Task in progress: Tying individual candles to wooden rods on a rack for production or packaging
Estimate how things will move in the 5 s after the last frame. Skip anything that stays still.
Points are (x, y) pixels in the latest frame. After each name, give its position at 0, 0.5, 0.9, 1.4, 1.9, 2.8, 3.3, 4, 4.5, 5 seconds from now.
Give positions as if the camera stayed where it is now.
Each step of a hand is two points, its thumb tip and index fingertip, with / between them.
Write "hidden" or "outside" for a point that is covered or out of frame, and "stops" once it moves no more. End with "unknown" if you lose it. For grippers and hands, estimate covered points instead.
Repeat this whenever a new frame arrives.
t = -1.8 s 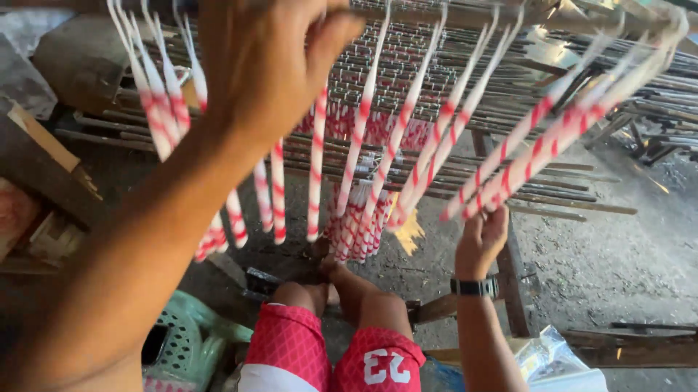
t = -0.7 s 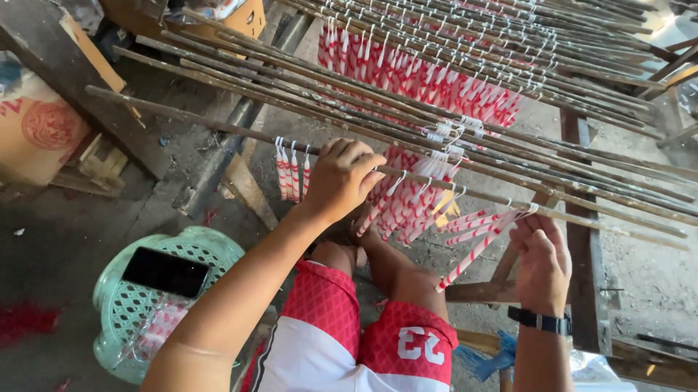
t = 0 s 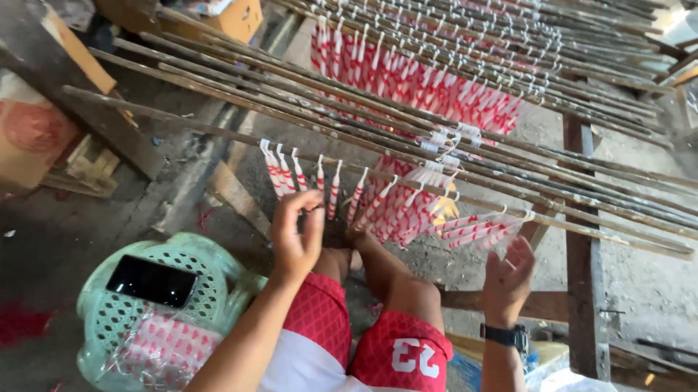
long wooden rod: (376, 174) (384, 179) (385, 179) (390, 181) (389, 181) (392, 183) (380, 181) stops
bunch of red-and-white striped candles: (371, 205) (356, 210) (358, 206) (357, 210) (359, 207) (357, 209) (349, 213) (351, 213) (356, 213) (358, 211)
left hand: (322, 212)/(319, 195) (312, 203)/(289, 165) (325, 206)/(301, 166) (332, 210)/(303, 168) (328, 207)/(296, 165) (333, 219)/(316, 175) (323, 210)/(291, 169) (328, 207)/(299, 164) (306, 194)/(280, 156) (358, 226)/(336, 179)
right hand: (497, 253)/(517, 241) (536, 229)/(550, 218) (530, 234)/(548, 219) (532, 234)/(548, 219) (528, 234)/(548, 219) (529, 239)/(547, 222) stops

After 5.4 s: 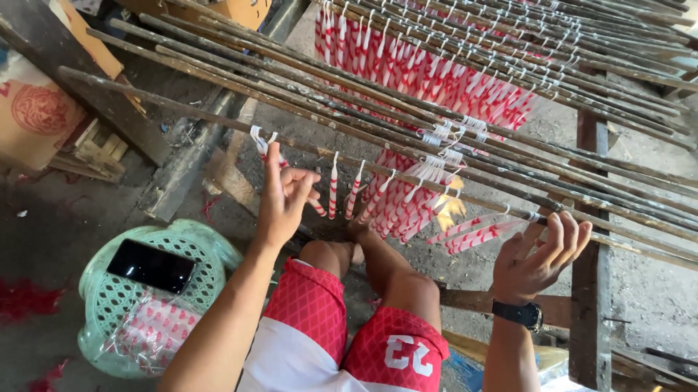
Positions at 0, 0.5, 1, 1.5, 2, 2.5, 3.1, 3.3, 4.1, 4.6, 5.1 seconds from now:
long wooden rod: (380, 169) (376, 169) (366, 165) (377, 170) (386, 174) (375, 165) (375, 165) (375, 165) (370, 173) (392, 171) (419, 179)
bunch of red-and-white striped candles: (352, 200) (372, 201) (385, 200) (402, 209) (407, 211) (407, 211) (392, 202) (396, 204) (412, 217) (410, 203) (396, 216)
left hand: (315, 183)/(283, 142) (364, 231)/(354, 188) (393, 219)/(375, 170) (445, 256)/(445, 205) (362, 216)/(348, 177) (252, 190)/(231, 162) (327, 174)/(299, 146) (364, 191)/(349, 162) (417, 228)/(412, 191) (415, 231)/(413, 193) (318, 326)/(315, 294)
right hand: (533, 233)/(548, 217) (530, 234)/(549, 218) (524, 233)/(552, 216) (527, 235)/(556, 217) (528, 236)/(555, 219) (523, 254)/(548, 239) (489, 231)/(514, 216) (428, 220)/(451, 198) (466, 217)/(487, 192) (464, 223)/(487, 196) (407, 344)/(421, 320)

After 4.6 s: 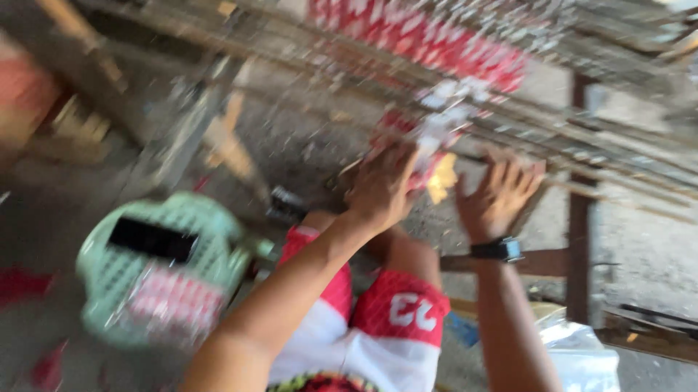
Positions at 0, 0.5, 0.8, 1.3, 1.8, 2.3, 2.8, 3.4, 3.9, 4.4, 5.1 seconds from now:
long wooden rod: (393, 128) (419, 135) stops
bunch of red-and-white striped candles: (409, 163) (395, 179) stops
short white string: hidden hidden hidden hidden hidden (93, 279) (287, 284) (363, 357) (375, 337) (374, 314) (363, 361)
left hand: (416, 187)/(415, 148) (324, 285)/(319, 255) (259, 296)/(257, 282) (152, 288)/(148, 296) (121, 287)/(124, 293) (94, 287)/(93, 298) (270, 309)/(269, 316) (359, 364)/(354, 370) (355, 346)/(352, 351) (365, 331)/(365, 336) (357, 359)/(365, 332)
right hand: (464, 176)/(486, 148) (410, 295)/(423, 271) (375, 358)/(374, 333) (376, 366)/(370, 348) (376, 365)/(371, 347) (372, 366)/(369, 347) (343, 365)/(329, 351) (376, 362)/(366, 353) (395, 349)/(384, 341) (357, 375)/(347, 360) (362, 372)/(359, 372)

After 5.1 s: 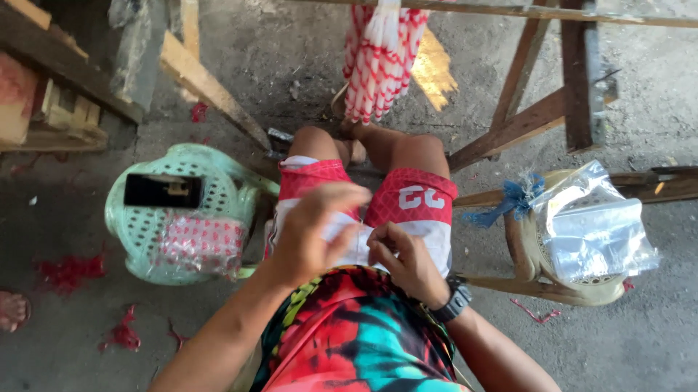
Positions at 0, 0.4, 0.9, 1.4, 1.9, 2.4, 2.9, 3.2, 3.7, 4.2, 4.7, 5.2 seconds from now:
bunch of red-and-white striped candles: (376, 74) (376, 74) (376, 74) (376, 74) (376, 74) (376, 74) (376, 74) (371, 72) (369, 72) (370, 69) (367, 59) (375, 52)
short white string: (365, 226) (380, 237) (386, 230) (376, 232) (381, 235) (383, 187) outside outside outside outside outside (371, 16)
left hand: (352, 213)/(355, 188) (380, 242)/(375, 242) (367, 236)/(365, 239) (368, 233)/(369, 235) (376, 243)/(384, 228) (368, 181)/(370, 182) outside outside outside outside outside (355, 22)/(358, 24)
right hand: (372, 244)/(370, 246) (387, 250)/(388, 245) (408, 233)/(404, 225) (382, 245)/(381, 235) (379, 246)/(384, 246) (396, 188)/(399, 189) outside (387, 31)/(404, 19) (380, 11)/(401, 19) (389, 8)/(396, 14) (386, 8)/(393, 17) (393, 6)/(398, 12)

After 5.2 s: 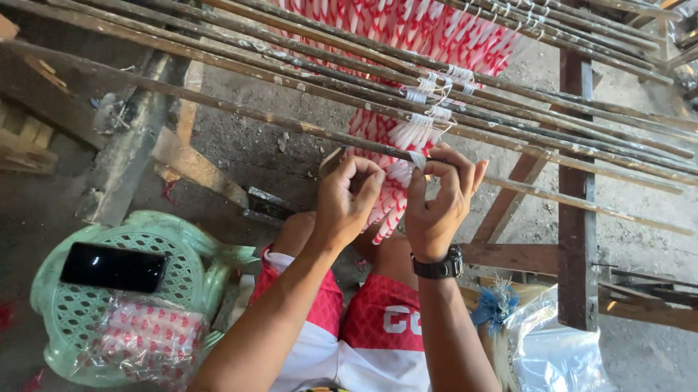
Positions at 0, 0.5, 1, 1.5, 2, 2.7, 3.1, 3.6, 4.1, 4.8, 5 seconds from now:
bunch of red-and-white striped candles: (390, 198) (379, 189) (378, 187) (380, 188) (393, 211) (413, 207) (408, 203) (386, 198) (392, 215) (406, 215) (410, 214)
short white string: (395, 174) (403, 104) (407, 118) (405, 115) (404, 122) (422, 191) (410, 189) (416, 123) (410, 124) (422, 184) (426, 183)
left hand: (378, 176)/(379, 177) (380, 111)/(378, 115) (391, 117)/(385, 115) (387, 114)/(384, 116) (386, 121)/(382, 122) (401, 189)/(399, 190) (390, 195)/(391, 197) (397, 118)/(394, 120) (393, 126)/(389, 126) (405, 186)/(404, 182) (410, 184)/(411, 180)
right hand: (419, 169)/(423, 176) (422, 182)/(427, 180) (400, 166)/(426, 172) (416, 168)/(421, 178) (437, 186)/(443, 193) (455, 189)/(447, 192) (446, 199)/(450, 194) (423, 172)/(437, 180) (444, 184)/(449, 191) (443, 190)/(446, 193) (443, 190)/(446, 193)

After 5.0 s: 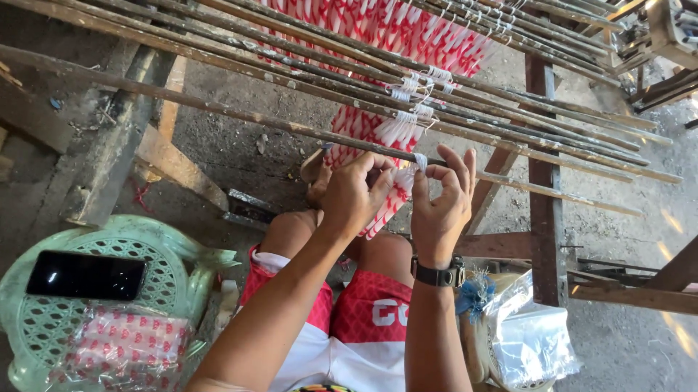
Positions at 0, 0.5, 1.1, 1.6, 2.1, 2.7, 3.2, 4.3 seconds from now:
bunch of red-and-white striped candles: (393, 196) (397, 196) (396, 182) (397, 191) (398, 192) (405, 196) stops
short white string: (405, 170) (411, 167) (413, 166) (408, 170) (409, 171) (436, 175) (443, 155) (443, 139)
left hand: (390, 171)/(390, 167) (404, 168)/(404, 166) (405, 167)/(404, 165) (391, 173)/(383, 161) (387, 180)/(388, 172) (402, 181)/(397, 181) (430, 163)/(426, 162) (443, 145)/(437, 133)
right hand: (421, 174)/(424, 177) (418, 174)/(421, 176) (430, 184)/(425, 170) (431, 174)/(424, 168) (434, 162)/(426, 177) (460, 180)/(455, 185) (455, 154)/(449, 147) (438, 151)/(440, 156)

